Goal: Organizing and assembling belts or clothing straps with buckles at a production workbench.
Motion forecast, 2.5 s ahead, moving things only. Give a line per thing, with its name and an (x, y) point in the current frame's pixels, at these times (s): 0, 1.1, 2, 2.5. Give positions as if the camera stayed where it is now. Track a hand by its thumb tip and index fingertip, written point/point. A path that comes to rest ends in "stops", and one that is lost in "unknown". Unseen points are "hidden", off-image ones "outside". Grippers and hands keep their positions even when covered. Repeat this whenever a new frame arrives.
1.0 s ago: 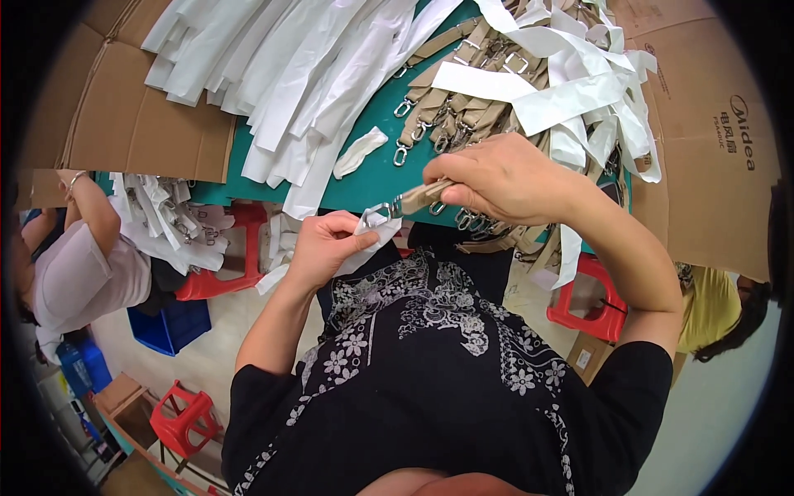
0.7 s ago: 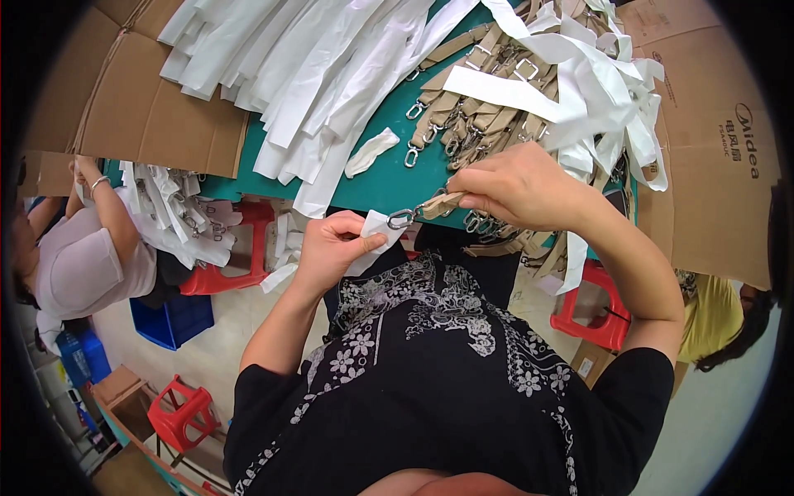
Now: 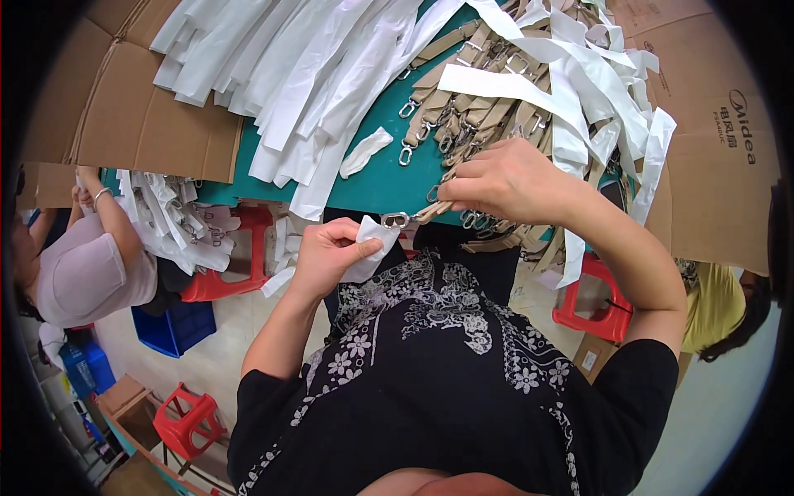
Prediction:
beige strap with metal clasp: (433, 211) (411, 195) (405, 186) (402, 174)
white paper wrapping strip: (375, 242) (371, 233) (360, 223) (301, 257)
left hand: (376, 247)/(374, 244) (376, 220)/(380, 222) (355, 207)/(371, 205) (300, 240)/(297, 255)
right hand: (461, 209)/(456, 194) (449, 174)/(432, 153) (430, 186)/(433, 160) (485, 138)/(468, 114)

